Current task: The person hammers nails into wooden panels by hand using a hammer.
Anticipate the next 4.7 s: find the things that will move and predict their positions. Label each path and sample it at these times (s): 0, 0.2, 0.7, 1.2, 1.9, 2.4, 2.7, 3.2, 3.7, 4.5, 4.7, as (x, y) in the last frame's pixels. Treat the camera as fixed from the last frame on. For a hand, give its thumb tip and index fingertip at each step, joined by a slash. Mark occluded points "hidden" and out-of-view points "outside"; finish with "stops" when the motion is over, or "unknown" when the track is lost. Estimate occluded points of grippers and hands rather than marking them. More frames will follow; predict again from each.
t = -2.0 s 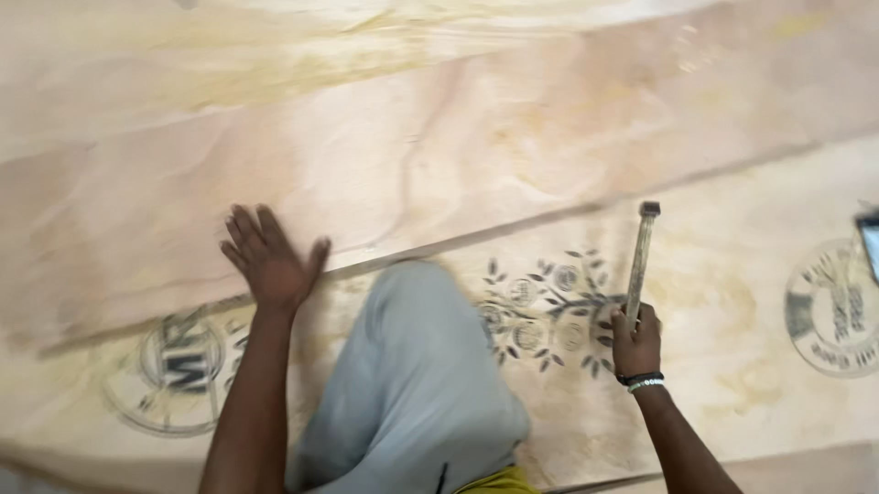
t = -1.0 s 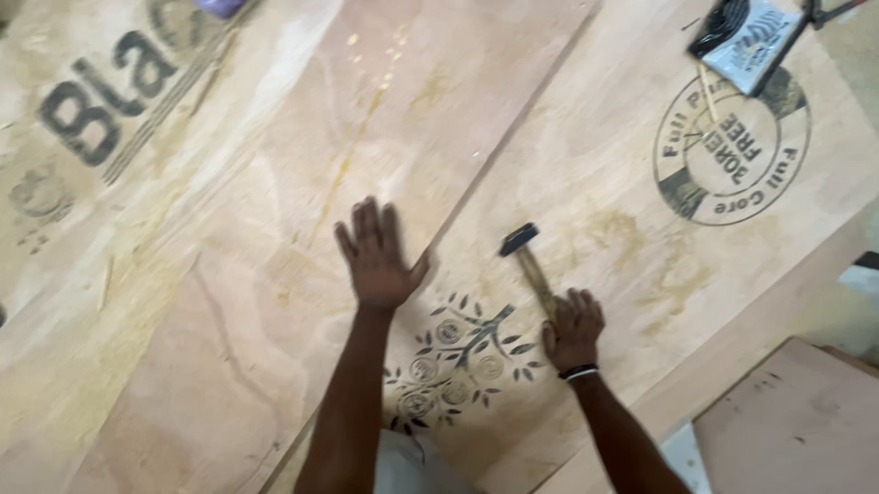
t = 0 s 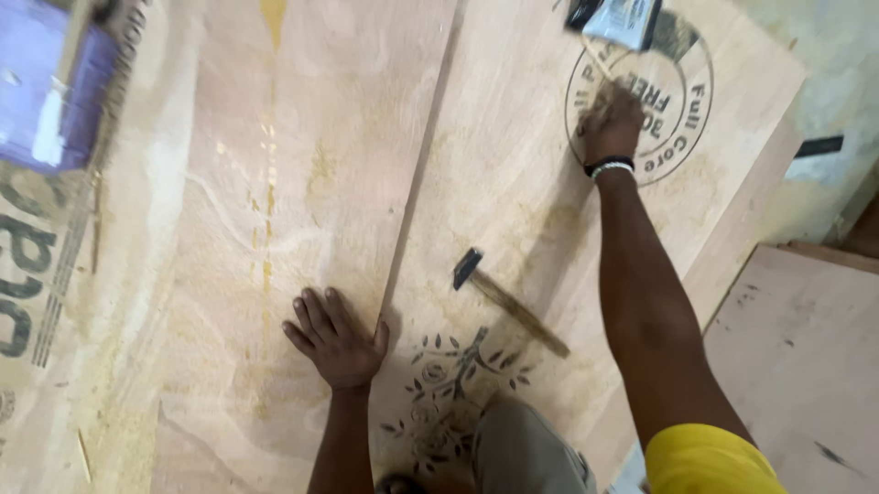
wooden-handled hammer: (508, 305) (508, 305) (508, 305) (508, 305) (411, 299) outside outside outside outside outside outside
small dark nail: hidden hidden (428, 259) (268, 444) outside outside outside outside outside stops
left hand: (380, 316)/(325, 290) (383, 327)/(328, 299) (365, 326)/(337, 285) (264, 451)/(269, 436) outside outside outside outside outside outside outside
right hand: (600, 114)/(625, 79) (571, 122)/(578, 128) (426, 260)/(431, 260) (344, 361)/(341, 351) (424, 323)/(419, 330) outside outside outside outside outside outside

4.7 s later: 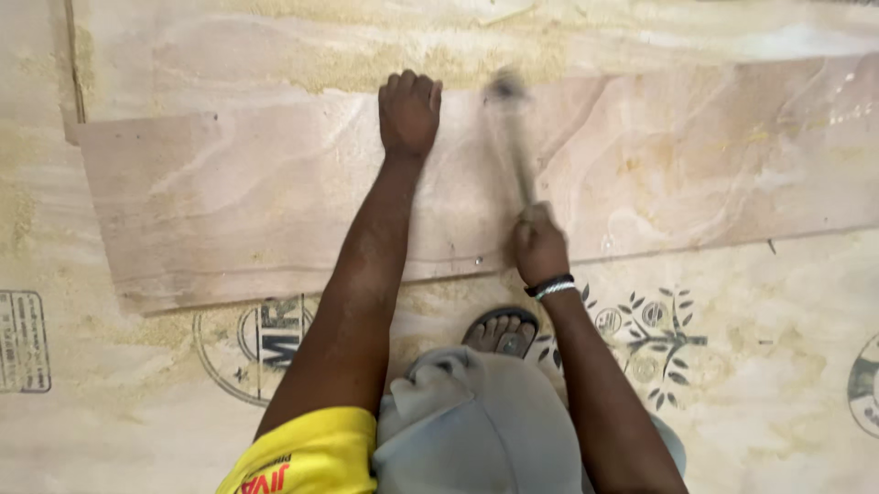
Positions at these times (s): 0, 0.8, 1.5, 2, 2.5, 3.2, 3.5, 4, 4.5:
wooden-handled hammer: (518, 158) (659, 234) (643, 69) (578, 102) (638, 232) (781, 408) stops
long pinkish plywood panel: (648, 165) (648, 165) (648, 165) (648, 165) (648, 165) (609, 227) (591, 225) (518, 259) (513, 263)
small dark nail: (771, 246) (771, 246) (771, 246) (771, 246) (771, 246) (771, 246) (771, 246) (764, 274) (758, 301)
left hand: (441, 82)/(429, 87) (442, 79)/(430, 86) (437, 78)/(426, 84) (438, 77)/(426, 87) (437, 89)/(422, 99) (692, 153)/(676, 108) (683, 157)/(668, 113) (590, 196)/(577, 154) (608, 198)/(580, 145)
right hand: (543, 206)/(537, 209) (559, 201)/(555, 197) (605, 172)/(591, 173) (559, 207)/(556, 209) (628, 296)/(626, 295) (669, 322)/(677, 316) (667, 264)/(674, 298) (583, 328)/(599, 322) (770, 312)/(778, 307)

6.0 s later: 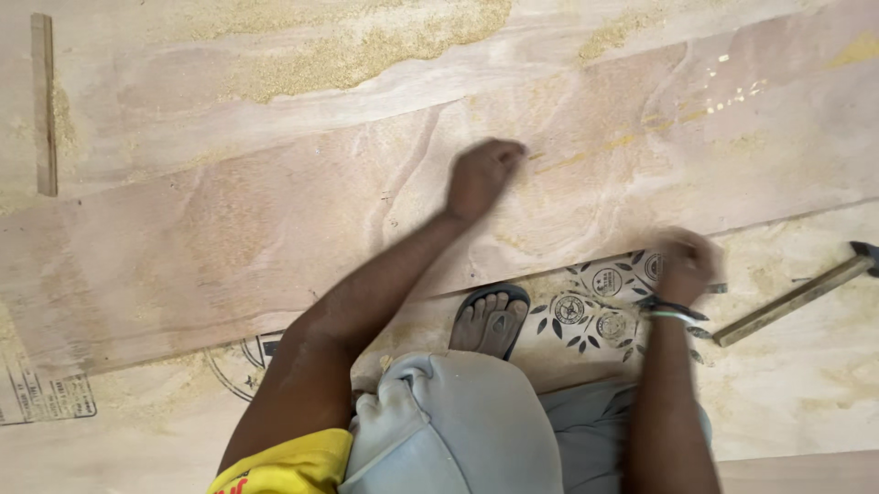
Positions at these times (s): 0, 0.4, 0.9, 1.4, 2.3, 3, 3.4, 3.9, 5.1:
wooden-handled hammer: (797, 296) (805, 295) (559, 186) (500, 155) (488, 174) (603, 229) (619, 257) (489, 161) (490, 171)
small dark nail: (526, 154) (475, 108) (476, 106) (469, 104) hidden (470, 107) (470, 107) hidden hidden
left hand: (522, 159)/(525, 152) (475, 116)/(472, 109) (478, 114)/(474, 110) (471, 111)/(466, 108) (442, 92)/(430, 100) (441, 95)/(428, 103) (444, 93)/(431, 99) (439, 93)/(427, 101) (420, 84)/(419, 82)
right hand: (678, 230)/(681, 226) (768, 293)/(798, 305) (558, 247)/(553, 236) (494, 215)/(505, 193) (483, 225)/(482, 220) (528, 230)/(531, 224) (531, 226)/(529, 219) (511, 210)/(510, 207) (501, 194)/(509, 193)

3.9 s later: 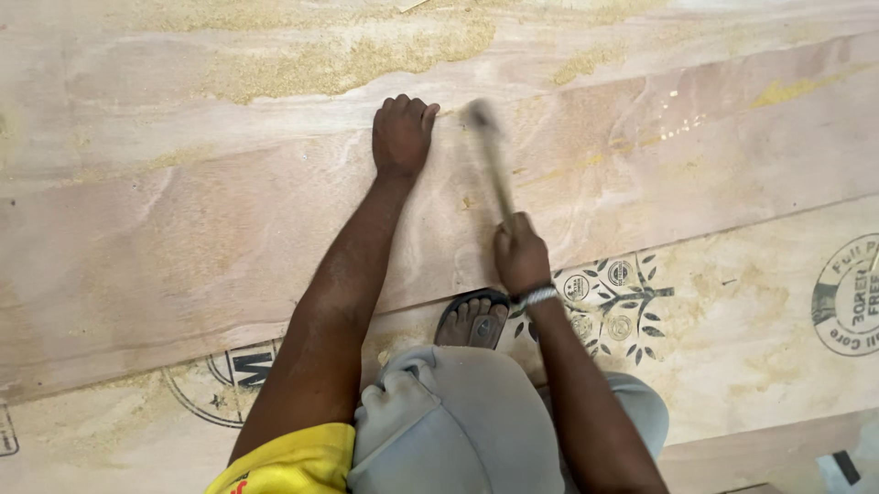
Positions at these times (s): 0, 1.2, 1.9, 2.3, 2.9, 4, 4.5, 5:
wooden-handled hammer: (494, 176) (494, 186) (633, 187) (561, 181) (688, 309) (639, 299) (797, 313) (753, 310)
long pinkish plywood panel: (492, 200) (492, 200) (492, 200) (492, 200) (518, 226) (502, 252) (479, 251) (485, 246)
small dark nail: (728, 283) (728, 283) (728, 283) (728, 283) (728, 283) (728, 283) (682, 286) (630, 289)
left hand: (436, 109)/(423, 115) (421, 99)/(419, 97) (425, 104)/(423, 95) (427, 106)/(425, 96) (538, 150)/(521, 96) (549, 196)/(524, 143) (527, 200)/(504, 141) (555, 186)/(538, 111)
right hand: (516, 222)/(514, 220) (505, 208)/(510, 207) (557, 231)/(536, 216) (541, 232)/(525, 227) (633, 298)/(628, 298) (586, 296)/(585, 295) (729, 304)/(738, 318) (722, 307)/(717, 307)

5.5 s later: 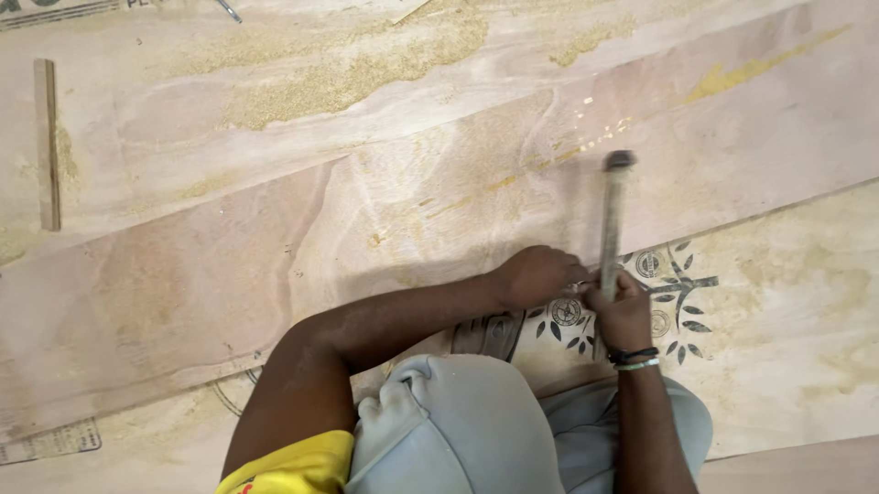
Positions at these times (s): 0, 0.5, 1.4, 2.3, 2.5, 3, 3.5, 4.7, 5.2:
wooden-handled hammer: (611, 240) (592, 244) (541, 165) (683, 113) (546, 166) (538, 160) (552, 131) (554, 148) (591, 127)
small dark nail: (591, 272) (523, 127) (505, 111) (500, 111) (500, 111) (500, 111) (500, 111) hidden hidden
left hand: (586, 299)/(601, 278) (519, 130)/(523, 126) (506, 119)/(500, 115) (468, 108)/(461, 113) (462, 106)/(458, 109) (461, 101)/(452, 116) (465, 107)/(454, 121) (465, 101)/(456, 110) (465, 108)/(457, 116)
right hand: (589, 289)/(592, 280) (571, 277)/(568, 270) (540, 239)/(548, 207) (561, 214)/(553, 208) (530, 222)/(530, 216) (527, 224)/(530, 229) (547, 209)/(547, 213) (566, 201)/(568, 210) (581, 201)/(583, 215)

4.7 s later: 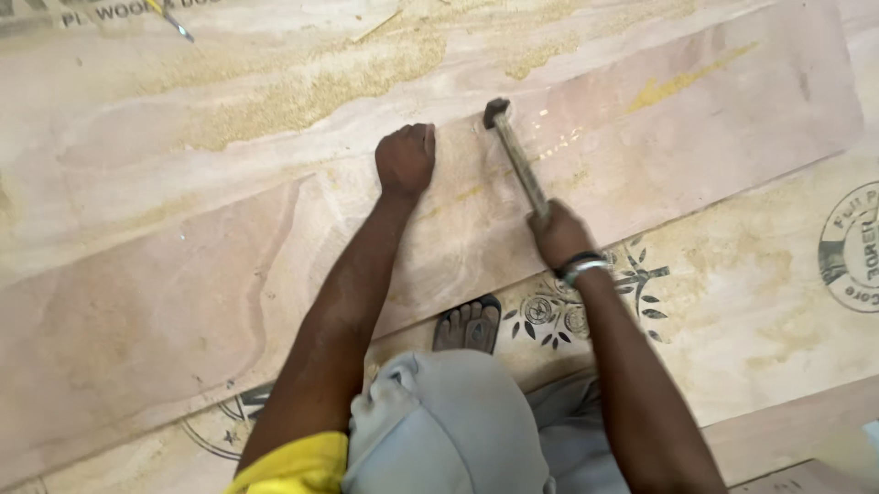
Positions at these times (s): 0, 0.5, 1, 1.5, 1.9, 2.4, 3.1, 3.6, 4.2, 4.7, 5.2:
wooden-handled hammer: (519, 165) (552, 143) (545, 146) (683, 261) (672, 254) (861, 212) (823, 244) (797, 267) (742, 216) (741, 221) (625, 216)
long pinkish plywood panel: (385, 243) (385, 243) (385, 243) (436, 250) (448, 241) (424, 245) (379, 251) stops
left hand: (430, 124)/(422, 133) (430, 131)/(423, 139) (429, 141)/(423, 145) (494, 146)/(471, 120) (560, 150)/(531, 111) (560, 139)/(545, 96) (559, 138)/(546, 92) (559, 128)/(546, 90) (548, 166)/(553, 141) (540, 158)/(544, 133) (581, 277)/(599, 261)
right hand: (535, 213)/(537, 222) (549, 212)/(552, 224) (546, 209)/(553, 219) (626, 267)/(633, 264) (623, 257)/(628, 258) (845, 214)/(828, 221) (802, 254)/(835, 253) (758, 298)/(750, 289) (693, 237)/(713, 242) (684, 251)/(703, 247) (585, 276)/(587, 275)

